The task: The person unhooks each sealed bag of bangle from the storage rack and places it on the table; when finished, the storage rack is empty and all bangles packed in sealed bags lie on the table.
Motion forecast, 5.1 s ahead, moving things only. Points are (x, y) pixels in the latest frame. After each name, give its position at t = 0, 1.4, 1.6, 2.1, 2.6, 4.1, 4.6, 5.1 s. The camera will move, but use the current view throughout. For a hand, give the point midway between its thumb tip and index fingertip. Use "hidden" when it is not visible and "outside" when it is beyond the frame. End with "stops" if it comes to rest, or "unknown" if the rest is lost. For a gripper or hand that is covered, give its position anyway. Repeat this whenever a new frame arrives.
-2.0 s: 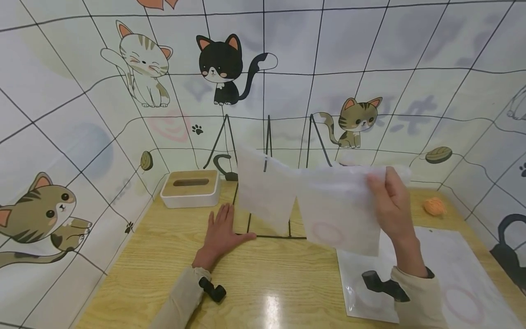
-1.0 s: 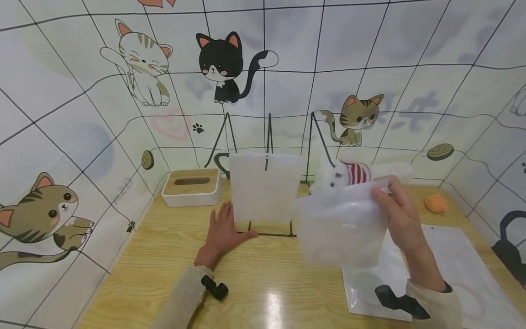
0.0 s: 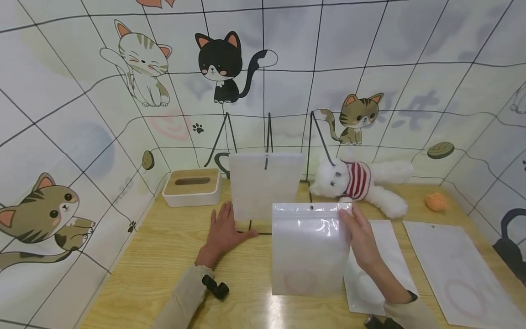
sealed bag with purple bangle: (310, 249) (303, 277) (303, 281) (304, 290) (305, 291) (307, 296) stops
right hand: (342, 203) (321, 230) (321, 236) (324, 253) (326, 258) (311, 221) (310, 221) unknown

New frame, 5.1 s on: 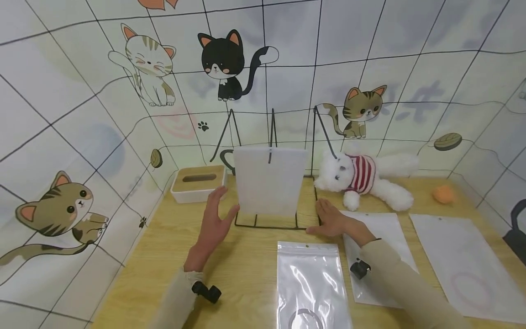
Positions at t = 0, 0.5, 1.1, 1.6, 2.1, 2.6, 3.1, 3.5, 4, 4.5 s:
sealed bag with pale grey bangle: (269, 182) (269, 182) (271, 184) (272, 191) (271, 199) (266, 205) (249, 213) (234, 227) (227, 236) (227, 259)
left hand: (236, 197) (235, 166) (253, 168) (250, 169) (247, 173) (236, 173) (215, 175) (204, 186) (209, 197) (212, 217)

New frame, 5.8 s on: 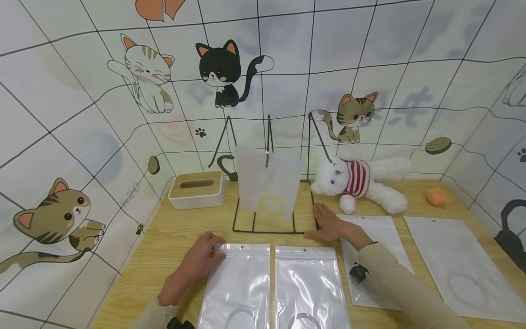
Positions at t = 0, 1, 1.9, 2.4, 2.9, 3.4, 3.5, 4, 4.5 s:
sealed bag with yellow bangle: (268, 186) (268, 186) (268, 187) (269, 192) (269, 194) (268, 200) (265, 202) (239, 217) (201, 229)
left hand: (228, 250) (230, 208) (242, 165) (244, 169) (242, 172) (239, 175) (236, 174) (206, 189) (165, 201)

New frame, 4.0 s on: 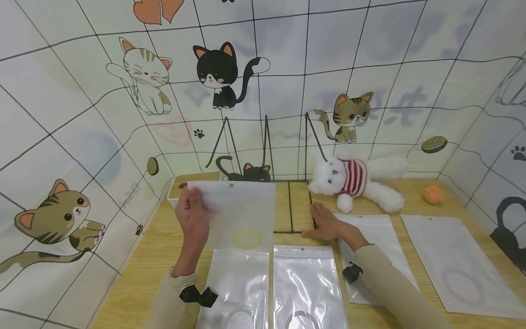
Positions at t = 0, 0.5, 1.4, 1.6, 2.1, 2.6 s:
sealed bag with yellow bangle: (236, 216) (200, 227) (147, 259) (152, 263) (163, 267) (171, 269)
left hand: (203, 189) (163, 201) (122, 215) (128, 217) (148, 224) (169, 233)

